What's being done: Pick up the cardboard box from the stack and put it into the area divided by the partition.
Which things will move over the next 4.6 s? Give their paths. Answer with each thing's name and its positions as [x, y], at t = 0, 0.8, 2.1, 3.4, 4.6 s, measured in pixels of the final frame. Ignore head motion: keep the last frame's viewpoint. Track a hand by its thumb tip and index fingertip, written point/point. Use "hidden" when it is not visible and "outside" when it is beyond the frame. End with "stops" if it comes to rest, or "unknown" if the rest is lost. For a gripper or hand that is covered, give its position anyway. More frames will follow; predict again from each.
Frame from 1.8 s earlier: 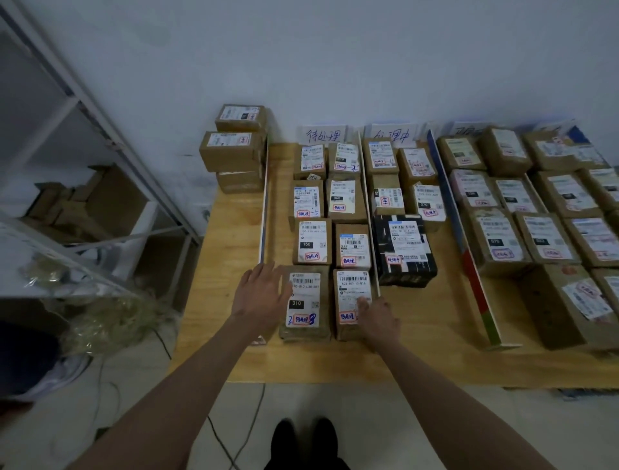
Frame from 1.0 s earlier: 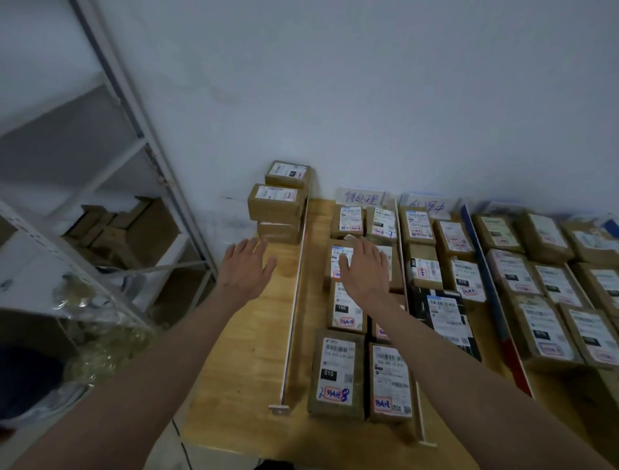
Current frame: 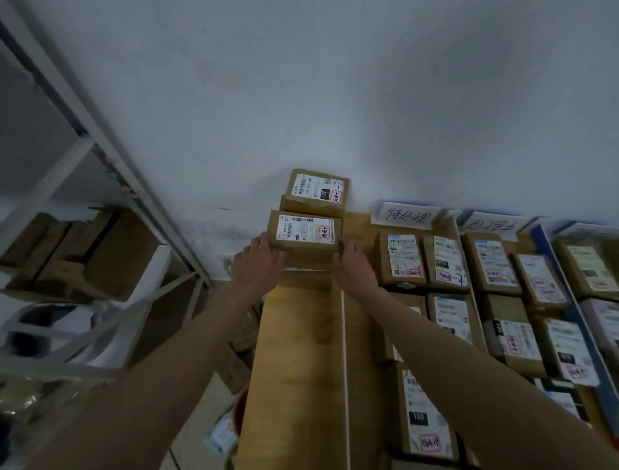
cardboard box with white label: [305, 238] [296, 254] [519, 348] [607, 432] [603, 431]
left hand: [282, 250]/[266, 233] [282, 253]/[261, 247] [486, 381]/[466, 338] outside outside/[558, 439]
right hand: [335, 252]/[339, 242] [327, 253]/[338, 248] [606, 414]/[582, 419] outside outside

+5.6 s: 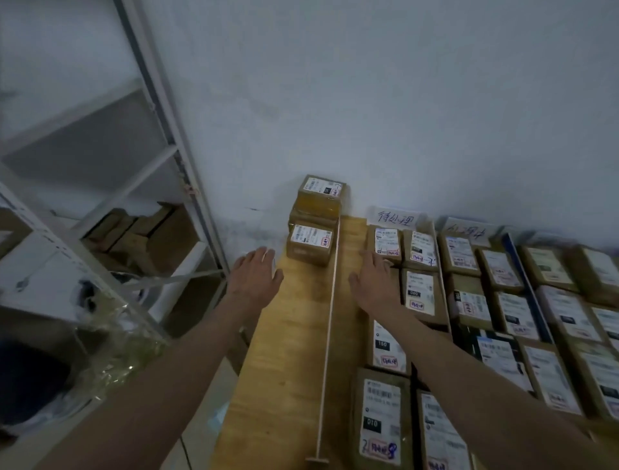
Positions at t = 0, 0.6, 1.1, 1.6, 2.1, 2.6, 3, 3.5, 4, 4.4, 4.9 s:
small cardboard box with white label: [309, 243] [309, 243] [312, 240] [309, 248] [303, 238] [338, 234] [389, 263] [468, 321] [554, 409] outside [502, 460]
left hand: [281, 265]/[271, 246] [289, 234]/[282, 223] [301, 243]/[296, 234] [292, 247]/[285, 244] [286, 233]/[286, 239] [314, 223]/[314, 231] [343, 248]/[340, 242] [404, 292]/[397, 278] [480, 378]/[458, 357] [490, 424]/[464, 398] [460, 435]/[439, 416]
right hand: [354, 274]/[360, 252] [336, 241]/[341, 229] [325, 259]/[326, 237] [314, 253]/[323, 243] [309, 234]/[320, 226] [355, 232]/[354, 239] [408, 267]/[403, 274] [502, 334]/[491, 340] [605, 438]/[594, 430] outside outside

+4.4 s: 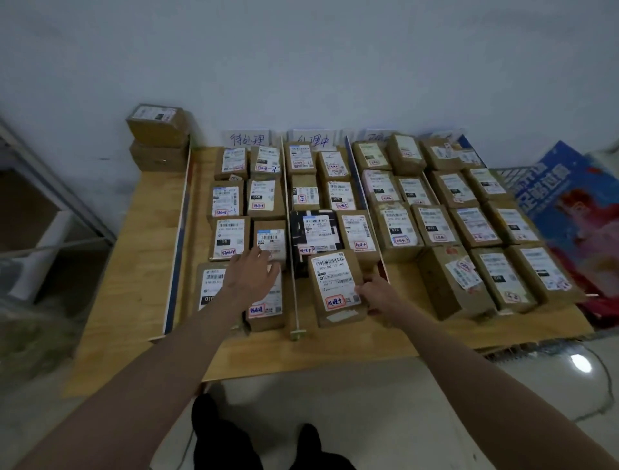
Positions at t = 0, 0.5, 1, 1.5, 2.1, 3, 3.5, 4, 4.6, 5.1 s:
small cardboard box with white label: [337, 287] [324, 297] [317, 298] stops
cardboard box with yellow tape: [158, 124] [158, 124] [158, 124] [158, 124] [158, 124] [159, 117] [148, 126] [144, 117] [193, 126] [285, 167]
left hand: [277, 262]/[268, 253] [261, 278]/[253, 273] [249, 277]/[240, 271] [206, 226]/[200, 217] [117, 162]/[110, 152] [137, 115]/[135, 112] [135, 120]/[130, 131] [130, 108]/[133, 114] [151, 126]/[153, 135] [216, 175]/[214, 170]
right hand: [355, 291]/[353, 285] [341, 303]/[341, 299] [333, 303]/[336, 298] [297, 204]/[301, 193] [185, 161]/[195, 145] [167, 119]/[172, 111] [161, 119]/[173, 123] [147, 111]/[155, 125] [205, 123]/[212, 141] [299, 168]/[303, 181]

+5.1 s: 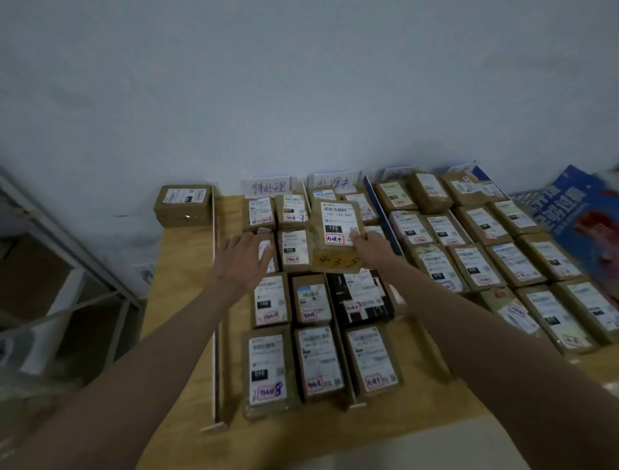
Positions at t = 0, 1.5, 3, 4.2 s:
cardboard box with yellow tape: [338, 232] [421, 346] [420, 339] [420, 339]
left hand: [268, 246]/[260, 238] [374, 345]/[354, 333] [255, 278]/[240, 265] [148, 202]/[144, 198]
right hand: [352, 231]/[353, 242] [442, 350]/[442, 356] [339, 254]/[342, 235] [194, 201]/[201, 197]

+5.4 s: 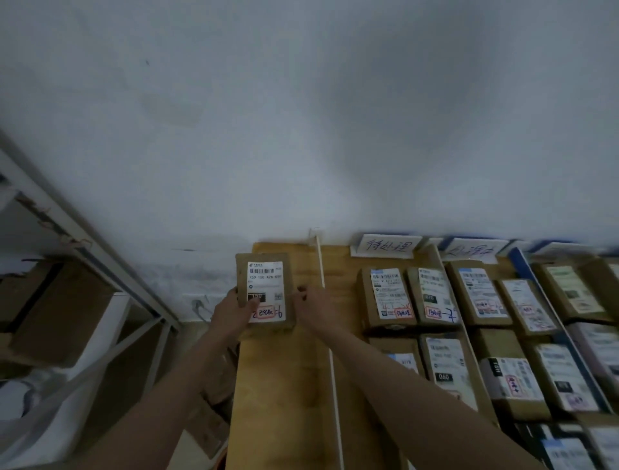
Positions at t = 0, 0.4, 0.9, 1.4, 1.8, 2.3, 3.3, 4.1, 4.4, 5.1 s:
cardboard box with label marked 6: [265, 291] [295, 310] [455, 389] outside outside outside outside outside outside outside
left hand: [258, 298]/[253, 293] [293, 317]/[282, 310] [467, 415]/[440, 396] outside outside outside outside outside outside outside
right hand: [296, 290]/[296, 296] [380, 319]/[379, 301] [608, 452]/[601, 414] outside outside outside outside outside outside outside

